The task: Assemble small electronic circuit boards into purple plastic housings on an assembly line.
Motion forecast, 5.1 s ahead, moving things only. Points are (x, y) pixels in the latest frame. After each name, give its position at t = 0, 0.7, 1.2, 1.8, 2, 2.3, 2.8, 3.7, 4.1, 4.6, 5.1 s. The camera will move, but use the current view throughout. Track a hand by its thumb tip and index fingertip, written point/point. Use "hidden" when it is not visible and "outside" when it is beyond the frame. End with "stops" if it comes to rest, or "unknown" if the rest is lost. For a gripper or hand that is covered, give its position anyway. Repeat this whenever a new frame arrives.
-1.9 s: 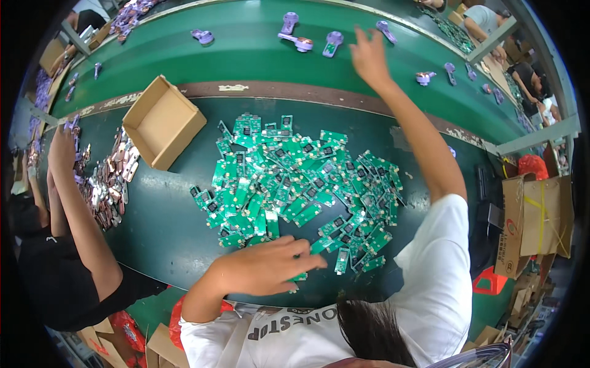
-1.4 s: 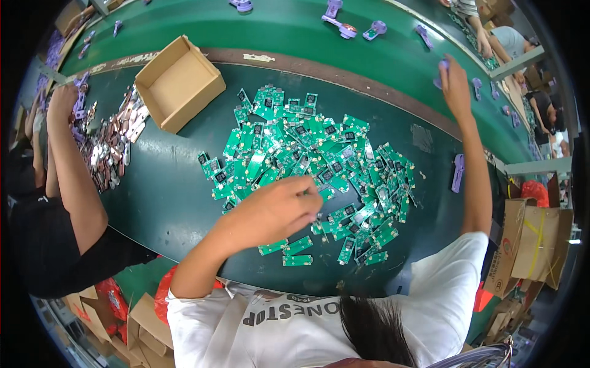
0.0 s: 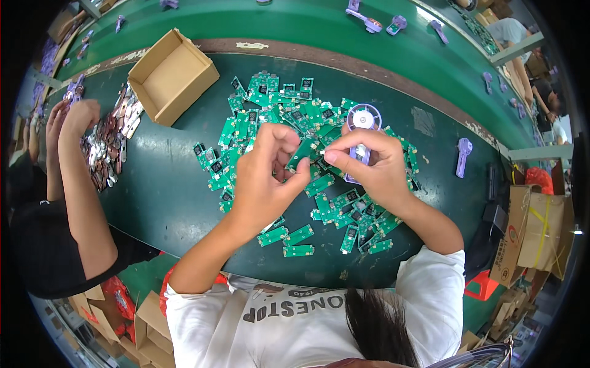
purple fan housing: (362, 134) (361, 140) (362, 138) (341, 142) (342, 147) (340, 138) (353, 141) stops
green circuit board: (301, 154) (311, 161) (311, 163) hidden hidden hidden hidden hidden hidden hidden hidden
left hand: (306, 163)/(303, 144) (314, 166)/(315, 151) (314, 167)/(311, 157) (318, 172)/(318, 166) (327, 173)/(327, 165) (314, 173)/(313, 164) (317, 173)/(316, 166) (317, 171)/(315, 165) (314, 174)/(312, 164) (313, 174)/(313, 163) (316, 177)/(316, 168)
right hand: (327, 161)/(331, 158) (324, 166)/(328, 165) (325, 169)/(331, 167) (329, 171)/(334, 168) (340, 167)/(345, 167) (323, 171)/(331, 170) (327, 173)/(332, 173) (325, 172)/(330, 170) (321, 170)/(328, 169) (322, 173)/(329, 172) (324, 175)/(329, 173)

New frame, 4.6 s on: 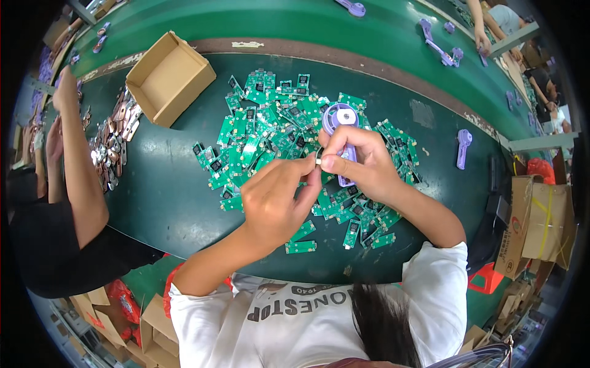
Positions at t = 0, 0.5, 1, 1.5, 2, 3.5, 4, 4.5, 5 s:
purple fan housing: (343, 132) (336, 133) (351, 130) (340, 125) (335, 137) (322, 143) (368, 3) stops
purple fan housing: (442, 53) (442, 53) (442, 53) (442, 53) (442, 53) (442, 53) (442, 53) (494, 83) (379, 110)
green circuit board: hidden hidden (295, 148) (327, 188) (323, 170) hidden (374, 9) stops
left hand: (311, 169)/(310, 158) (314, 172)/(313, 162) (300, 156)/(296, 150) (326, 172)/(334, 170) (322, 164)/(317, 166) (339, 175)/(321, 123) (314, 186)/(329, 176) (304, 172)/(314, 160) (258, 124)/(258, 122)
right hand: (320, 167)/(326, 167) (321, 169)/(327, 167) (328, 159)/(314, 144) (330, 150)/(306, 135) (352, 155)/(342, 146) (340, 147)/(335, 99) (396, 26)/(401, 15) (483, 85)/(485, 77) (377, 135)/(374, 93)

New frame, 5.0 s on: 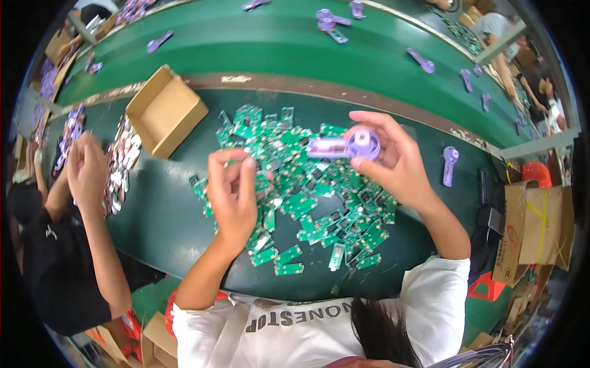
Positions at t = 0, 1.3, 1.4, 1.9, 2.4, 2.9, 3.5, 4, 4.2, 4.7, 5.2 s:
purple fan housing: (350, 145) (333, 151) (330, 152) (327, 158) (329, 155) (330, 156) (322, 157) (322, 159) (341, 156) (329, 181) (324, 184)
green circuit board: hidden (291, 182) (292, 183) (293, 188) hidden hidden hidden (300, 193) (291, 192) (302, 208) (296, 203)
left hand: (246, 159)/(246, 157) (295, 189)/(288, 176) (296, 191)/(289, 177) (297, 195)/(295, 178) (295, 192)/(290, 182) (298, 194)/(295, 189) (301, 199)/(294, 195) (302, 196)/(297, 189) (290, 187)/(290, 187) (306, 207)/(300, 210) (298, 198)/(298, 198)
right hand: (356, 165)/(352, 124) (312, 182)/(314, 177) (312, 182)/(313, 180) (310, 187)/(309, 187) (310, 186)/(313, 187) (308, 193)/(311, 192) (306, 193)/(309, 191) (306, 196)/(308, 193) (317, 174)/(306, 161) (323, 206)/(313, 199) (324, 200)/(313, 193)

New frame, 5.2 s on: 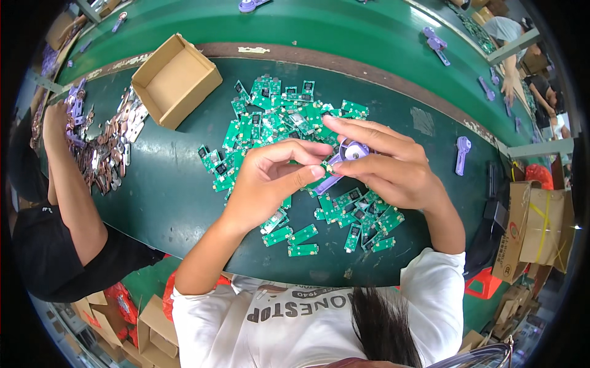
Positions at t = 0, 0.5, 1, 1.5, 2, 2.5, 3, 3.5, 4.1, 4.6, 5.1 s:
purple fan housing: (346, 159) (344, 156) (337, 166) (329, 127) hidden hidden hidden hidden hidden hidden hidden
purple fan housing: (253, 4) (253, 4) (253, 4) (253, 4) (253, 4) (288, 10) (351, 142) (261, 259) (249, 280) (255, 359) (268, 350)
green circuit board: (319, 177) (322, 172) (324, 183) (330, 156) hidden hidden hidden hidden hidden hidden hidden
cardboard box with red plastic bag: (170, 290) (170, 290) (170, 290) (170, 290) (170, 290) (170, 290) (170, 290) (170, 290) (170, 290) (170, 290) (210, 318)
left hand: (322, 171)/(322, 172) (323, 164)/(325, 163) (323, 180)/(326, 162) (324, 172)/(312, 137) (303, 230)/(326, 223) (319, 201)/(331, 191) (325, 185)/(329, 173) (340, 170)/(340, 162) (345, 161)/(333, 155) (354, 190)/(343, 174) (242, 290)/(233, 287)
right hand: (349, 175)/(340, 167) (346, 165)/(335, 157) (344, 182)/(337, 168) (334, 135)/(330, 89) (319, 39)/(308, 26) (318, 20)/(317, 6) (398, 101)/(405, 89) (366, 127)/(374, 95) (369, 127)/(381, 91) (377, 146)/(376, 141) (357, 172)/(357, 170)

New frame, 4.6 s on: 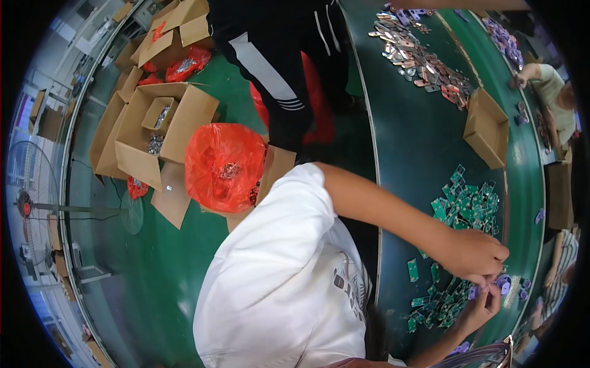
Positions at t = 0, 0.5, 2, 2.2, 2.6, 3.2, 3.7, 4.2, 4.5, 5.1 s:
purple fan housing: (495, 285) (477, 289) (526, 290) (516, 284) (513, 280) (517, 276) (512, 280) (512, 281) (513, 280) (512, 259)
green circuit board: hidden hidden (479, 260) (470, 263) (465, 267) (465, 267) (469, 260) (468, 261) (470, 262) hidden
cardboard box with red plastic bag: (228, 170) (230, 172) hidden hidden hidden hidden hidden hidden hidden (264, 178)
left hand: (477, 285)/(486, 274) (267, 202)/(268, 192) (474, 266)/(486, 260) (466, 263)/(475, 263) (468, 264)/(473, 263) (466, 259)/(476, 263) (463, 263)/(471, 257) (462, 263)/(467, 259) (464, 265)/(467, 261) (464, 272)/(467, 267)
right hand: (483, 286)/(484, 284) (470, 282)/(470, 282) (480, 276)/(483, 276) (473, 272)/(479, 271) (468, 271)/(479, 268) (473, 270)/(475, 270) (467, 268)/(469, 269) (466, 268)/(469, 271) (466, 269)/(469, 270) (470, 274)/(470, 278)

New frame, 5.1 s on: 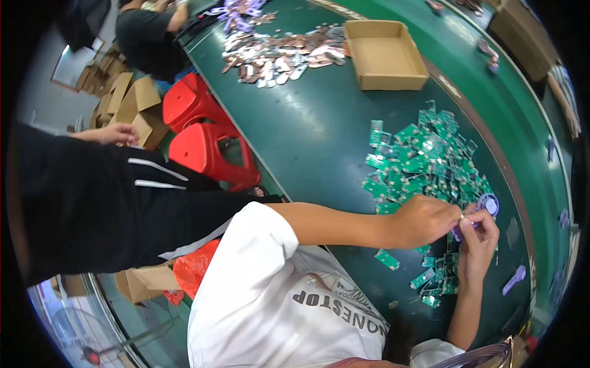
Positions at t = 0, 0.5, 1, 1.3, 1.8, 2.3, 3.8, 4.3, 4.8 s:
purple fan housing: (481, 211) (479, 207) (476, 210) (481, 209) (475, 212) (474, 209) (459, 230) (465, 213) (467, 214)
green circuit board: hidden hidden hidden (455, 213) (453, 234) (453, 219) hidden hidden hidden
left hand: (455, 222)/(453, 218) (451, 218)/(451, 213) (444, 220)/(446, 216) (450, 220)/(456, 212) (457, 232)/(451, 234) (459, 212)/(461, 213) (439, 238)/(450, 225) (451, 228)/(454, 217) (451, 232)/(457, 216)
right hand: (463, 220)/(466, 224) (460, 219)/(460, 218) (454, 222)/(456, 227) (459, 220)/(462, 222) (464, 221)/(466, 208) (471, 218)/(476, 210) (451, 249)/(454, 243) (465, 235)/(473, 229) (466, 233)/(474, 229)

